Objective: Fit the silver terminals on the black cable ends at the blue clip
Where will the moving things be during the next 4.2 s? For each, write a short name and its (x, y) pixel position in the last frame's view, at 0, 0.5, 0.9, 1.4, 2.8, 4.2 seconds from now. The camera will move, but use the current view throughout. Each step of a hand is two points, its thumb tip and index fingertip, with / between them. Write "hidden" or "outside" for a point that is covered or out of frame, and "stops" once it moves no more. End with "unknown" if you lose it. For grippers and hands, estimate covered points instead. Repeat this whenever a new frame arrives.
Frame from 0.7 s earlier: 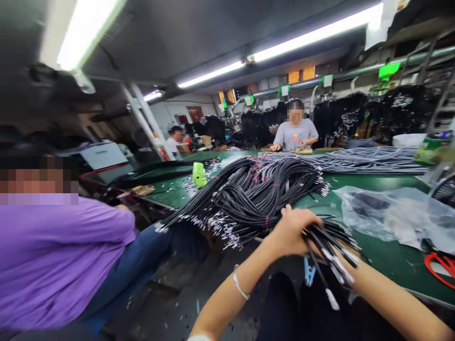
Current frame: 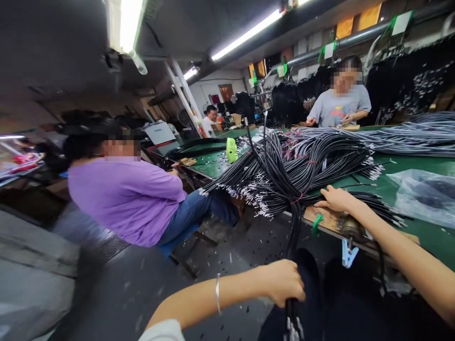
bunch of black cables with silver ends: (293, 242) (319, 252) (308, 241) (306, 246) (312, 249) (314, 244)
left hand: (287, 301)/(291, 298) (352, 332)/(373, 340) (323, 272)/(323, 274) (328, 294)/(332, 294) (329, 279)/(331, 290) (330, 272)/(324, 282)
right hand: (317, 204)/(322, 195) (414, 250)/(413, 247) (333, 278)/(332, 275) (343, 275)/(341, 294) (339, 272)/(338, 281) (334, 274)/(332, 273)

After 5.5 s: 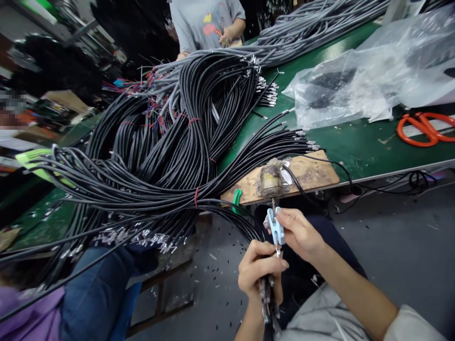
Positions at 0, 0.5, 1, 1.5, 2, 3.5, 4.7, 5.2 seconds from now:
bunch of black cables with silver ends: (252, 230) (252, 229) (247, 232) (249, 237) (248, 237) (253, 236) (250, 238) (250, 242)
left hand: (284, 262)/(287, 267) (287, 259)/(291, 265) (293, 267)/(286, 263) (289, 266)/(288, 263) (284, 259)/(287, 259) (297, 249)/(298, 251) (287, 252)/(291, 258) (285, 255)/(289, 256)
right hand: (276, 212)/(266, 227) (286, 208)/(271, 229) (290, 270)/(286, 262) (294, 256)/(295, 265) (293, 246)/(290, 250) (305, 241)/(304, 248) (298, 260)/(296, 235) (294, 246)/(300, 244)

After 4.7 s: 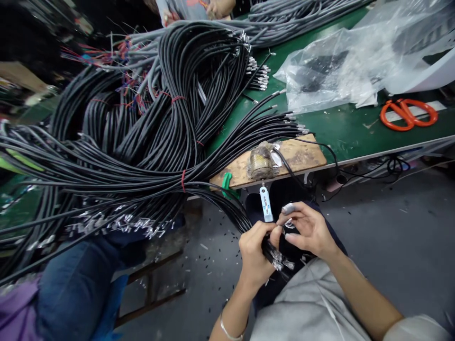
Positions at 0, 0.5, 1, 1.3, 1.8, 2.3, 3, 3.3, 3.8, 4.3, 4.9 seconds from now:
bunch of black cables with silver ends: (240, 218) (240, 221) (240, 218) (239, 220) (237, 220) (236, 217) (234, 210) (236, 207) (239, 212) (237, 220) (235, 221)
left hand: (276, 229)/(280, 235) (274, 232)/(277, 233) (278, 233)/(283, 235) (275, 237)/(280, 236) (269, 234)/(274, 232) (271, 239)/(274, 242) (268, 238)/(260, 243) (270, 228)/(265, 234) (266, 240)/(265, 241) (269, 255)/(272, 253) (271, 249)/(269, 248)
right hand: (286, 234)/(285, 213) (283, 223)/(289, 221) (281, 220)/(282, 217) (278, 224)/(278, 220) (283, 229)/(284, 219) (273, 234)/(274, 245) (260, 191)/(266, 202) (262, 185)/(257, 202) (281, 202)/(274, 208) (280, 239)/(282, 247) (271, 231)/(274, 243)

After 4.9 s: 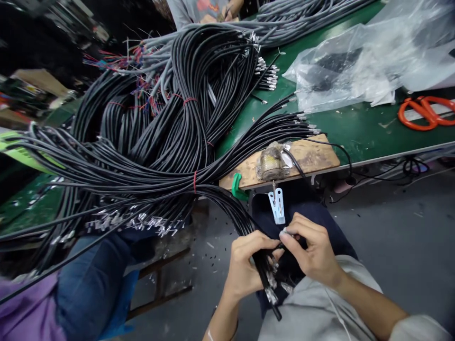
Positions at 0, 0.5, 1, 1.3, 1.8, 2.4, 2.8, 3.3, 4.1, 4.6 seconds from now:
bunch of black cables with silver ends: (245, 223) (245, 221) (245, 224) (247, 224) (246, 220) (246, 219) (245, 215) (246, 211) (246, 216) (244, 215)
left hand: (281, 253)/(280, 251) (282, 245)/(281, 243) (278, 244)/(281, 246) (276, 238)/(281, 244) (286, 248)/(284, 252) (285, 247)/(283, 250) (279, 247)/(272, 245) (281, 231)/(278, 234) (281, 252)/(283, 249) (277, 255)/(281, 248)
right hand: (282, 234)/(285, 246) (283, 230)/(290, 238) (292, 226)/(285, 224) (282, 230)/(293, 226) (286, 237)/(284, 223) (287, 242)/(289, 228) (279, 194)/(277, 207) (283, 187)/(271, 208) (284, 247)/(279, 251) (285, 259)/(271, 258)

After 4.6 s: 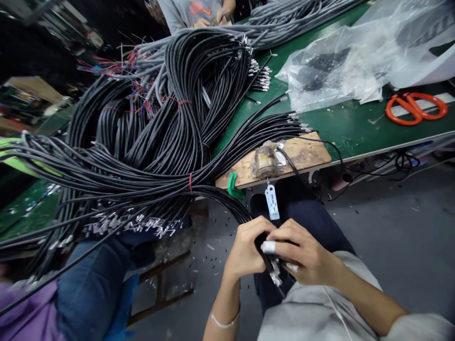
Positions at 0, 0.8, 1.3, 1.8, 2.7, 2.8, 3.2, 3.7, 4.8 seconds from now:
bunch of black cables with silver ends: (240, 213) (247, 220) (244, 218) (244, 218) (241, 215) (242, 216) (239, 210) (240, 209) (243, 216)
left hand: (274, 251)/(277, 243) (287, 242)/(291, 245) (282, 229)/(280, 234) (276, 234)/(282, 236) (282, 238)/(281, 242) (284, 238)/(282, 240) (274, 233)/(272, 232) (277, 227)/(277, 229) (287, 244)/(284, 237)
right hand: (280, 254)/(266, 252) (285, 218)/(297, 233) (283, 217)/(286, 224) (280, 217)/(278, 223) (283, 232)/(282, 230) (282, 216)/(286, 219) (268, 185)/(265, 204) (282, 184)/(271, 203) (286, 228)/(290, 235)

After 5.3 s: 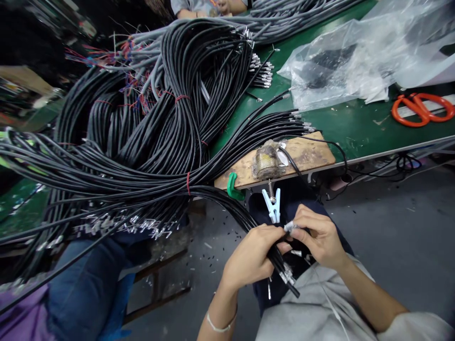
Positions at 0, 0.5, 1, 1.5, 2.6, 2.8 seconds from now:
left hand: (285, 245)/(281, 254) (293, 249)/(290, 247) (282, 238)/(285, 244) (279, 241)/(277, 249) (279, 235)/(281, 244) (277, 235)/(280, 250)
right hand: (289, 230)/(291, 240) (292, 222)/(306, 239) (290, 236)/(287, 232) (284, 230)/(283, 233) (288, 234)/(280, 238) (289, 233)/(285, 241)

